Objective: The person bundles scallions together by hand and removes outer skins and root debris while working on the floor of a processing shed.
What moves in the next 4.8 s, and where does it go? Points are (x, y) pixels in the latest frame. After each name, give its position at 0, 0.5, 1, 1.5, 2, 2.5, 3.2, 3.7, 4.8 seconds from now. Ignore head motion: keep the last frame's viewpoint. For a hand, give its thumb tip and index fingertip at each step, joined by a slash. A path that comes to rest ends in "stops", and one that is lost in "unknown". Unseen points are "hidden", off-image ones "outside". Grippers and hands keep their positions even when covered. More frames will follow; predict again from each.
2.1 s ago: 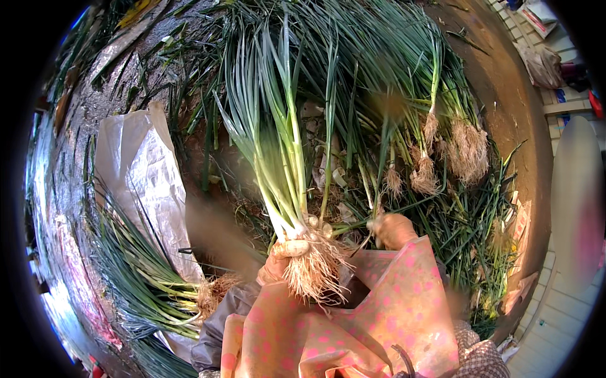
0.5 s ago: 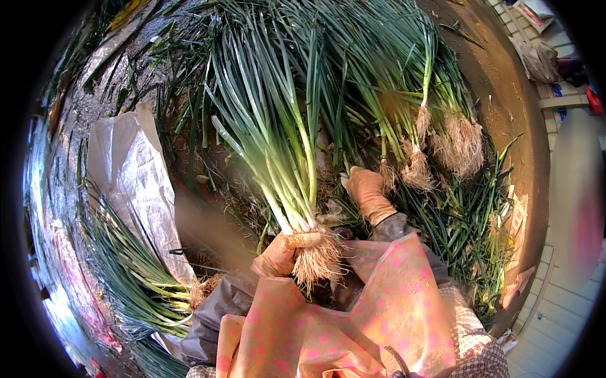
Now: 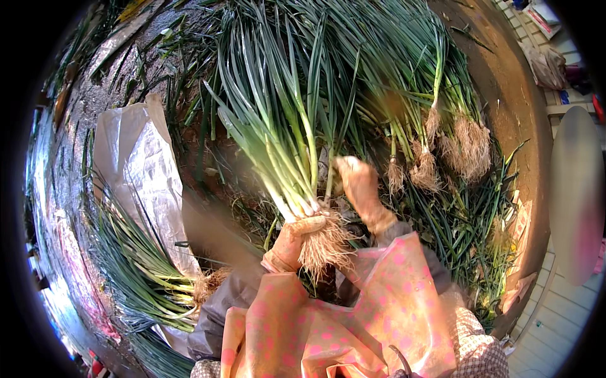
large bunch of scallions: (286, 151) (285, 161) (299, 157) (272, 151) (271, 175) (240, 176) (266, 180) (268, 164) (236, 226)
left hand: (319, 222)/(321, 207) (310, 238)/(320, 218) (337, 229)/(345, 213) (298, 224)/(317, 201) (297, 271)/(315, 248) (272, 270)/(290, 247) (307, 343)/(340, 319) (287, 217)/(312, 197) (195, 351)/(192, 333)
right hand: (336, 168)/(337, 165) (375, 192)/(391, 191) (344, 157)/(341, 168) (425, 215)/(415, 228) (345, 101)/(332, 119) (298, 116)/(291, 118) (291, 218)/(269, 230) (291, 235)/(282, 249) (363, 70)/(352, 81)

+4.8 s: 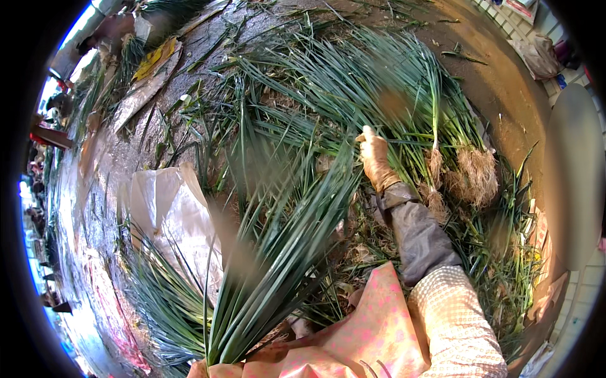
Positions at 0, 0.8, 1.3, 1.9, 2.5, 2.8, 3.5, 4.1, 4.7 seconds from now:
large bunch of scallions: (270, 274) (166, 295) (198, 319) hidden hidden hidden hidden hidden hidden
smaller bunch of scallions: hidden hidden hidden hidden hidden (399, 129) (373, 163) (309, 191) (320, 189)
left hand: (233, 377)/(231, 363) (152, 360)/(143, 350) (209, 333)/(215, 334) (184, 336)/(168, 338) (369, 202)/(360, 195) (377, 184)/(383, 184) (377, 227)/(379, 232) (336, 253)/(347, 267) (364, 245)/(372, 246)
right hand: (366, 125)/(358, 137) (469, 171)/(473, 165) (429, 210)/(433, 186) (367, 262)/(363, 260) (452, 178)/(459, 159) (382, 175)/(385, 174) (380, 252)/(382, 238) (331, 249)/(337, 243) (378, 198)/(390, 191)

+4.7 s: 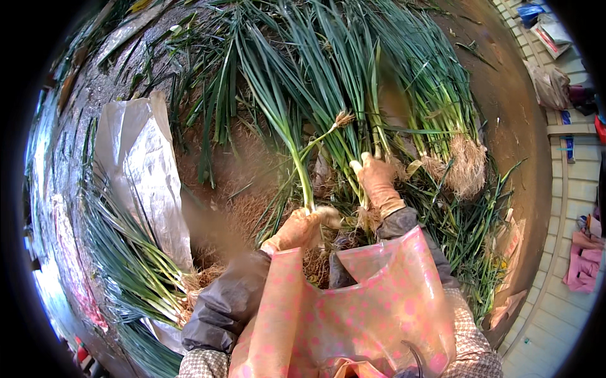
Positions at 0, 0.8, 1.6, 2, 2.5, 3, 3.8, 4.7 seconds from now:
smaller bunch of scallions: (289, 142) (283, 148) (275, 154) (260, 148) (280, 156) (300, 142) (301, 157) (272, 148)
clump of untrimmed scallions: (376, 113) (376, 113) (376, 113) (391, 76) (404, 85) hidden hidden hidden
left hand: (329, 213)/(337, 215) (306, 206)/(310, 204) (313, 222)/(318, 218) (305, 214)/(304, 214) (316, 216)/(321, 212) (336, 208)/(334, 206) (319, 235)/(325, 221) (296, 217)/(295, 209)
right hand: (351, 165)/(365, 160) (349, 226)/(341, 239) (409, 191)/(420, 184) (435, 119)/(445, 117) (333, 174)/(348, 168) (338, 158)/(342, 159) (324, 156)/(324, 163) (302, 177)/(302, 179)

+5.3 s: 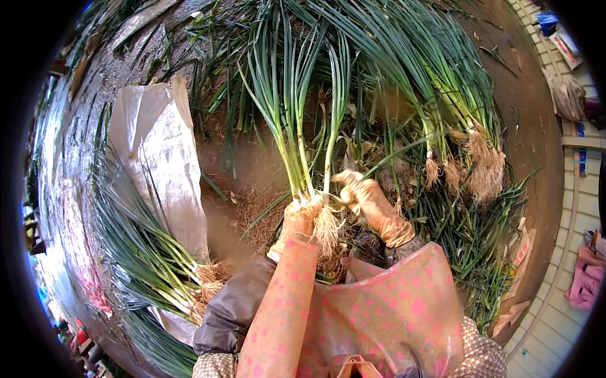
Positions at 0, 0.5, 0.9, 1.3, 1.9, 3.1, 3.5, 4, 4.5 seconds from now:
smaller bunch of scallions: (298, 137) (306, 136) (291, 130) (313, 126) (338, 118) (343, 131) (340, 149) (323, 132) (322, 139)
left hand: (321, 196)/(321, 193) (316, 204)/(316, 192) (289, 205)/(302, 188) (340, 218)/(346, 197) (368, 191)/(369, 186) (367, 201)/(370, 195) (363, 224)/(361, 210) (322, 192)/(327, 175) (337, 196)/(339, 187)
right hand: (347, 176)/(336, 185) (335, 197)/(331, 200) (433, 243)/(430, 246) (386, 169)/(402, 151) (378, 147)/(381, 151) (369, 172)/(378, 176) (377, 146)/(373, 146) (456, 207)/(454, 204) (351, 192)/(354, 187)

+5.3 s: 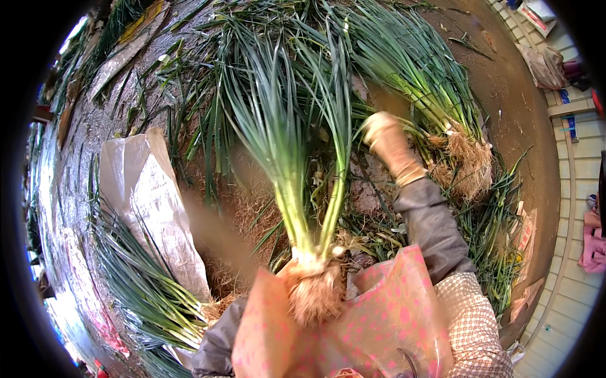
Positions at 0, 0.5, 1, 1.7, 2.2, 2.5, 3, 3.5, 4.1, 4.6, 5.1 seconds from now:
smaller bunch of scallions: (298, 175) (272, 160) (289, 171) (289, 180) (314, 179) (305, 187) (277, 175) (295, 177) (297, 179) (271, 182) (282, 175)
left hand: (320, 258)/(333, 242) (305, 234)/(306, 214) (336, 243)/(338, 226) (333, 252)/(331, 240) (361, 246)/(362, 234) (339, 257)/(345, 242) (319, 234)/(324, 222) (325, 255)/(330, 237) (329, 249)/(329, 236) (308, 244)/(309, 229) (306, 243)/(310, 231)
right hand: (381, 122)/(376, 122) (358, 251)/(356, 230) (377, 167)/(392, 165) (430, 188)/(439, 177) (360, 205)/(356, 202) (341, 165)/(331, 169) (427, 230)/(421, 238) (324, 182)/(323, 184) (330, 207)/(330, 196) (355, 266)/(352, 267) (317, 233)/(315, 229)

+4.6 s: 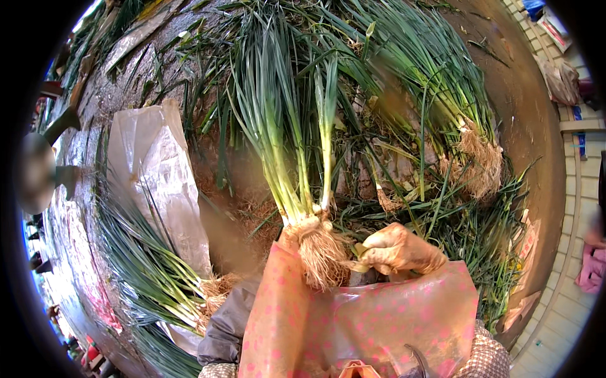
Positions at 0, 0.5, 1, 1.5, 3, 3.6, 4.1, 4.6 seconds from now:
smaller bunch of scallions: (287, 156) (298, 151) (287, 144) (319, 145) (280, 135) (275, 127) (295, 175) hidden
handful of thin leafy scallions: (390, 113) (390, 113) (390, 113) (401, 99) (346, 126) hidden hidden hidden
left hand: (319, 222)/(320, 207) (316, 222)/(321, 210) (325, 237)/(333, 220) (338, 234)/(344, 213) (293, 215)/(310, 206) (273, 246)/(284, 234) unknown
right hand: (365, 247)/(361, 249) (328, 213)/(326, 209) (396, 170)/(409, 143) (412, 143)/(423, 140) (344, 178)/(357, 154) (424, 261)/(407, 238) (506, 209)/(502, 202) (512, 285)/(522, 277)

